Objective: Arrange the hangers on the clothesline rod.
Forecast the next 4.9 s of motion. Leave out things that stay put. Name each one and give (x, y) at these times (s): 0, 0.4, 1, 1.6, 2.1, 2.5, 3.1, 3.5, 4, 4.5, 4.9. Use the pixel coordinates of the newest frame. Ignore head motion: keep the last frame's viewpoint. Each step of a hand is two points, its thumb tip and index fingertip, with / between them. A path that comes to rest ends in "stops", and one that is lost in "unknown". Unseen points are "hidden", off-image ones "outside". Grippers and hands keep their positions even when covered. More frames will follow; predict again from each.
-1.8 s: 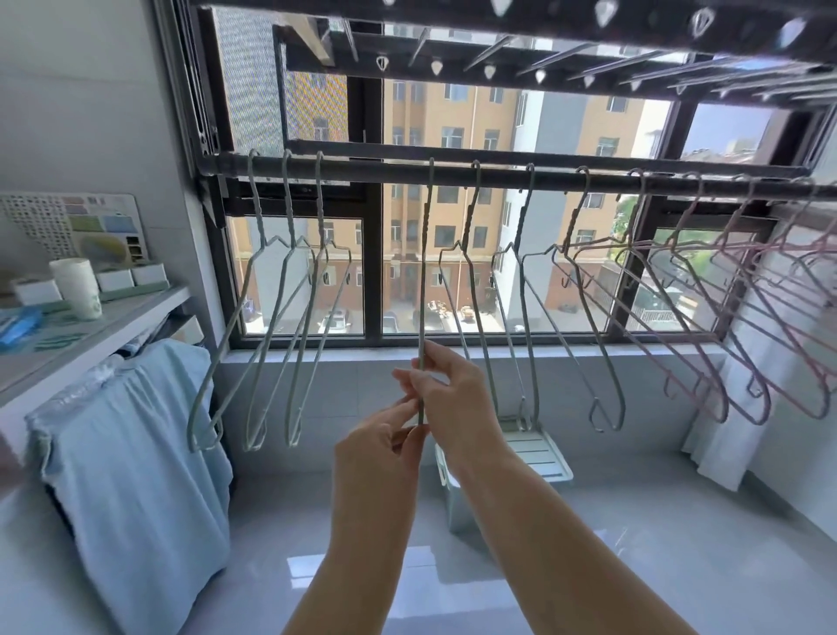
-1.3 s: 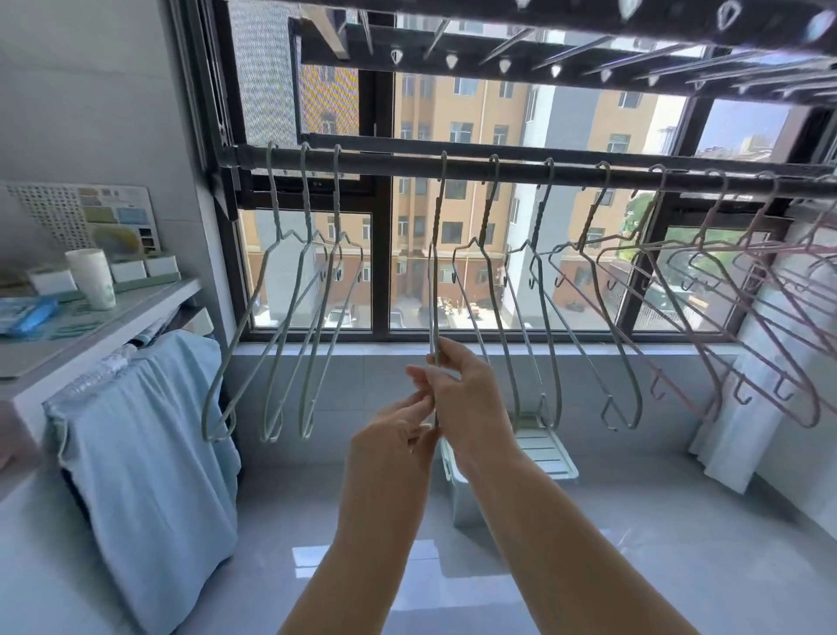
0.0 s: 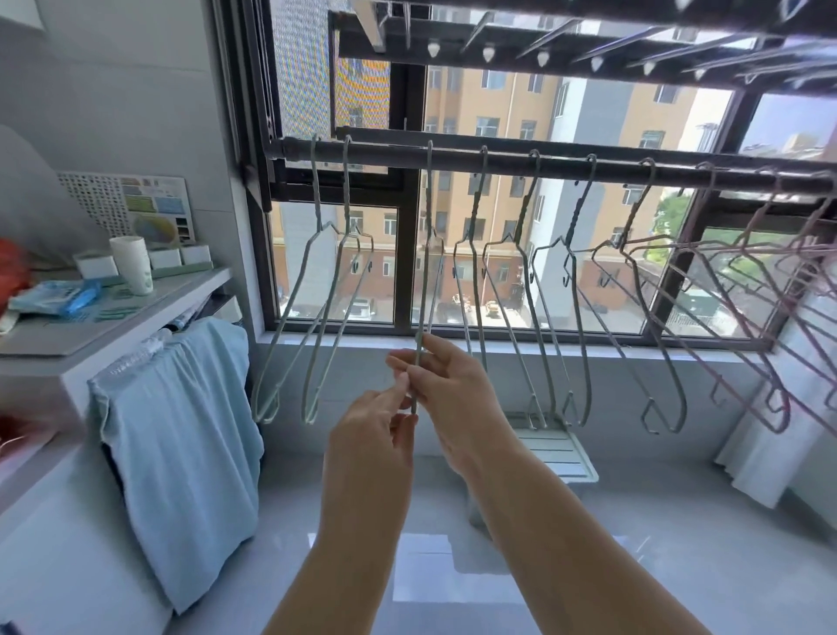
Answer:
green wire hanger: (303, 314) (303, 314) (303, 314) (303, 314) (303, 314) (303, 294) (301, 308) stops
green wire hanger: (336, 316) (336, 316) (355, 296) (373, 292) (364, 285) (364, 285) (364, 285) (375, 306) (367, 303) (356, 298) (365, 310)
left hand: (411, 410)/(410, 364) (327, 391)/(302, 347) (354, 414)/(362, 413) (362, 409)/(373, 409) (264, 351)/(248, 326) (264, 378)/(279, 360) (271, 384)/(260, 350) (357, 397)/(356, 368) (361, 412)/(346, 358) (353, 410)/(337, 356) (374, 402)/(353, 349)
right hand: (408, 373)/(405, 333) (369, 335)/(383, 275) (343, 348)/(340, 316) (360, 348)/(357, 303) (288, 328)/(308, 266) (281, 351)/(272, 326) (294, 327)/(303, 279) (362, 373)/(373, 333) (347, 375)/(358, 331) (345, 375)/(350, 331) (413, 339)/(424, 288)

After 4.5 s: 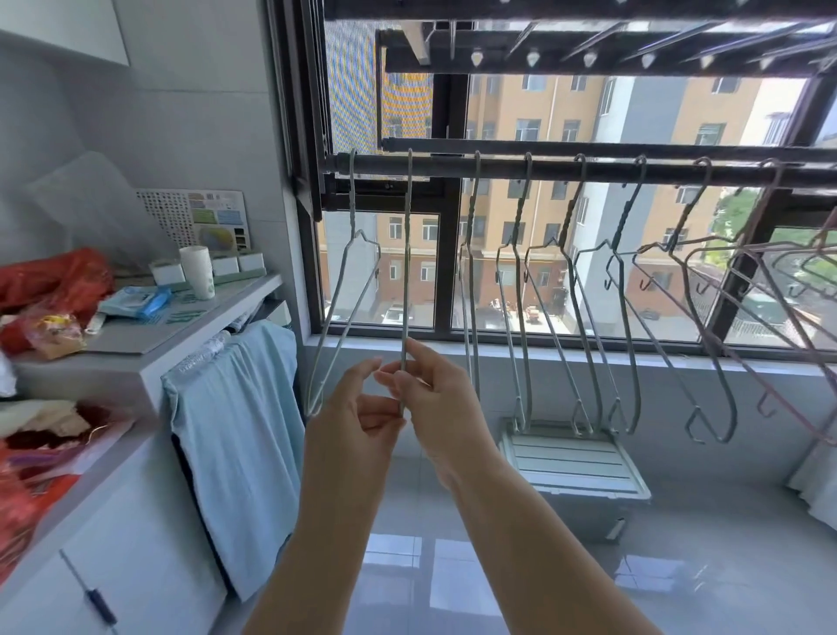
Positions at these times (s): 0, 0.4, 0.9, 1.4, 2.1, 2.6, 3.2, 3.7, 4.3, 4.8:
green wire hanger: (515, 327) (515, 327) (515, 327) (515, 327) (515, 327) (515, 327) (515, 327) (521, 305) (511, 306) (527, 316)
left hand: (404, 410)/(390, 358) (427, 403)/(408, 352) (479, 432)/(482, 406) (434, 394)/(419, 343) (453, 388)/(467, 357) (455, 389)/(458, 361) (522, 364)/(480, 301) (476, 385)/(474, 322) (459, 386)/(470, 326) (535, 355)/(531, 301)
right hand: (396, 377)/(401, 335) (464, 343)/(474, 294) (456, 366)/(462, 341) (411, 345)/(420, 334) (462, 324)/(443, 315) (456, 327)/(459, 324) (532, 363)/(531, 320) (527, 337)/(523, 317) (525, 337)/(523, 311) (590, 360)/(608, 304)

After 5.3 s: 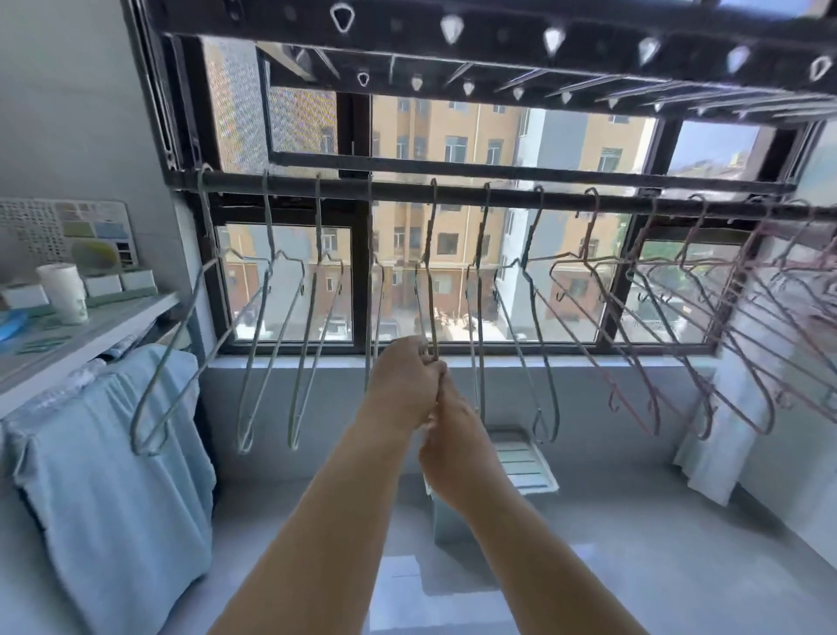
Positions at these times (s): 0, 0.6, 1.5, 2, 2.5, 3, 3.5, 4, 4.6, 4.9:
green wire hanger: (426, 321) (421, 319) (424, 344) stops
green wire hanger: (476, 334) (476, 334) (488, 321) (491, 327) (498, 323) (504, 337) stops
green wire hanger: (528, 340) (528, 340) (528, 340) (528, 340) (528, 340) (528, 340) (546, 319) (548, 320) (563, 347) (563, 347)
pink wire hanger: (602, 338) (602, 338) (602, 338) (602, 338) (602, 338) (602, 338) (602, 338) (602, 338) (597, 316) (607, 313)
left hand: (443, 363)/(439, 354) (439, 361)/(436, 347) (498, 341)/(483, 303) (518, 377)/(507, 351) (522, 370)/(510, 343) (557, 345)/(537, 302) (570, 363)/(586, 371) (576, 359)/(587, 371) (643, 362)/(647, 346) (657, 358)/(644, 330)
right hand: (432, 424)/(430, 355) (435, 429)/(427, 355) (493, 389)/(513, 350) (509, 406)/(500, 373) (512, 400)/(504, 363) (581, 373)/(591, 327) (574, 386)/(558, 380) (579, 383)/(563, 380) (636, 408)/(608, 388) (657, 395)/(626, 376)

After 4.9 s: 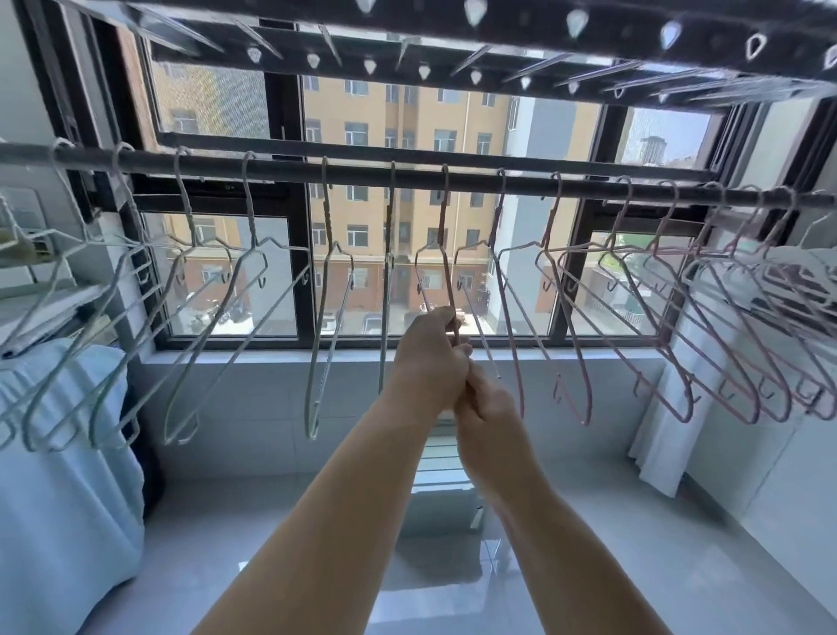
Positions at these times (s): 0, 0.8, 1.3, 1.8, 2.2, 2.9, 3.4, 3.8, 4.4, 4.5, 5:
pink wire hanger: (439, 299) (444, 328) stops
pink wire hanger: (494, 323) (508, 308) (498, 300) (504, 304) (503, 310) (505, 334) stops
pink wire hanger: (553, 330) (553, 330) (553, 330) (553, 330) (553, 330) (543, 307) (575, 308) (586, 301) (581, 333) stops
pink wire hanger: (632, 330) (632, 330) (632, 330) (632, 330) (632, 330) (632, 330) (632, 330) (632, 330) (636, 311) (635, 313) (695, 324)
left hand: (465, 346)/(462, 317) (524, 328)/(505, 276) (512, 351)/(536, 337) (516, 351)/(520, 331) (512, 354)/(517, 320) (584, 342)/(589, 344) (618, 343)/(623, 324) (634, 334)/(606, 298) (673, 352)/(696, 345) (669, 353)/(677, 338) (708, 334)/(679, 290)
right hand: (458, 386)/(432, 366) (542, 381)/(552, 343) (521, 376)/(496, 365) (521, 378)/(502, 348) (515, 381)/(496, 355) (575, 366)/(553, 374) (628, 368)/(594, 346) (690, 373)/(689, 322) (677, 374)/(648, 361) (675, 370)/(648, 352) (767, 360)/(765, 313)

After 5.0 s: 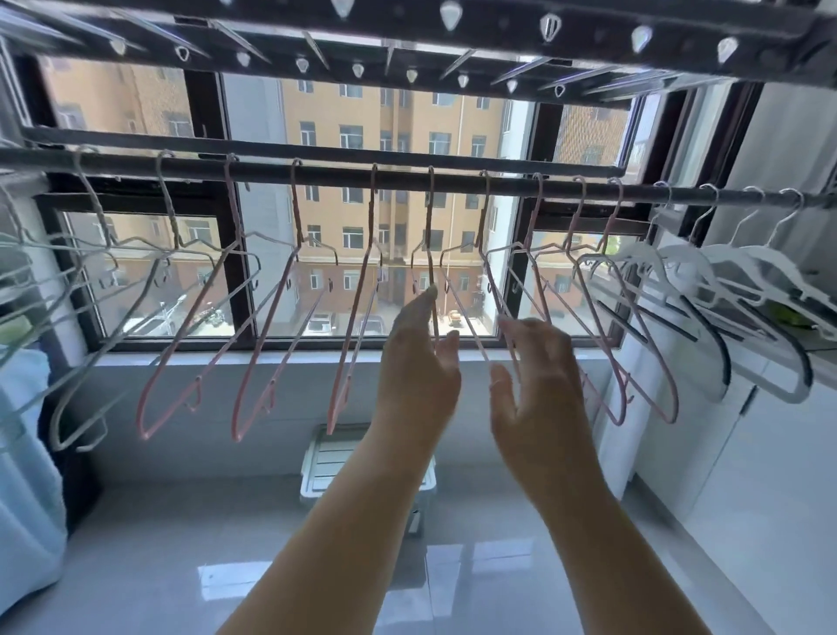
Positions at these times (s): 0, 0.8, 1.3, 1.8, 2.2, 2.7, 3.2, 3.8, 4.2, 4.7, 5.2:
pink wire hanger: (479, 308) (480, 309) (485, 310) (481, 309) (486, 332) stops
pink wire hanger: (534, 304) (534, 304) (534, 304) (534, 304) (534, 311) (527, 314) (532, 325) stops
pink wire hanger: (586, 327) (586, 327) (586, 327) (586, 327) (586, 327) (586, 327) (586, 327) (574, 315) (562, 316) (571, 331) (571, 331)
pink wire hanger: (630, 334) (630, 334) (630, 334) (630, 334) (630, 334) (630, 334) (630, 334) (630, 334) (630, 334) (622, 299) (626, 300)
left hand: (454, 332)/(434, 284) (508, 359)/(509, 334) (508, 362)/(509, 334) (507, 360)/(497, 336) (558, 352)/(545, 351) (548, 367)/(546, 348) (589, 344)/(578, 303) (600, 356)/(622, 359) (589, 360)/(608, 352) (681, 332)/(659, 324) (657, 334)/(668, 325)
right hand: (493, 359)/(498, 308) (504, 384)/(489, 359) (505, 388)/(490, 361) (508, 401)/(515, 353) (550, 378)/(551, 352) (548, 379)/(540, 345) (634, 382)/(642, 348) (612, 369)/(592, 352) (602, 375)/(583, 356) (669, 360)/(650, 356) (667, 374)/(639, 362)

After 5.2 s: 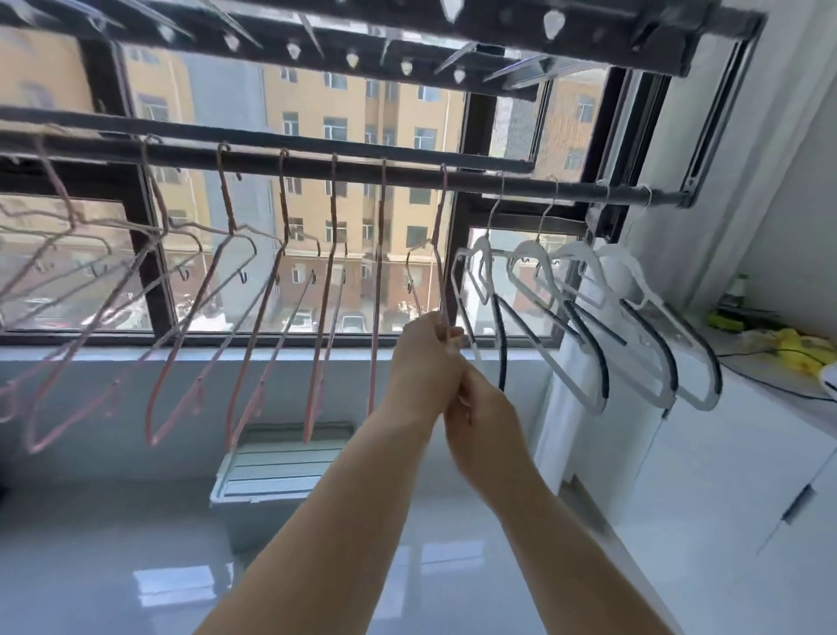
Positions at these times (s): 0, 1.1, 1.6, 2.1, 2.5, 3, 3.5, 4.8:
pink wire hanger: (429, 299) (438, 321) stops
white plastic hanger with dark grips: (484, 308) (490, 286) (481, 285) (485, 291) (491, 320) (491, 320) (491, 320) (518, 291)
white plastic hanger with dark grips: (556, 321) (556, 321) (556, 321) (556, 321) (552, 294) (560, 295) (562, 303) (579, 312)
left hand: (455, 337)/(465, 327) (516, 308)/(491, 306) (503, 327)/(506, 327) (505, 327)/(512, 323) (572, 309)/(558, 285) (602, 331)/(606, 339) (610, 331)/(593, 320) (517, 325)/(521, 324)
right hand: (451, 383)/(432, 369) (494, 357)/(497, 337) (491, 360)/(483, 357) (491, 364)/(482, 348) (599, 339)/(610, 309) (604, 358)/(579, 336) (633, 349)/(630, 309) (523, 372)/(501, 356)

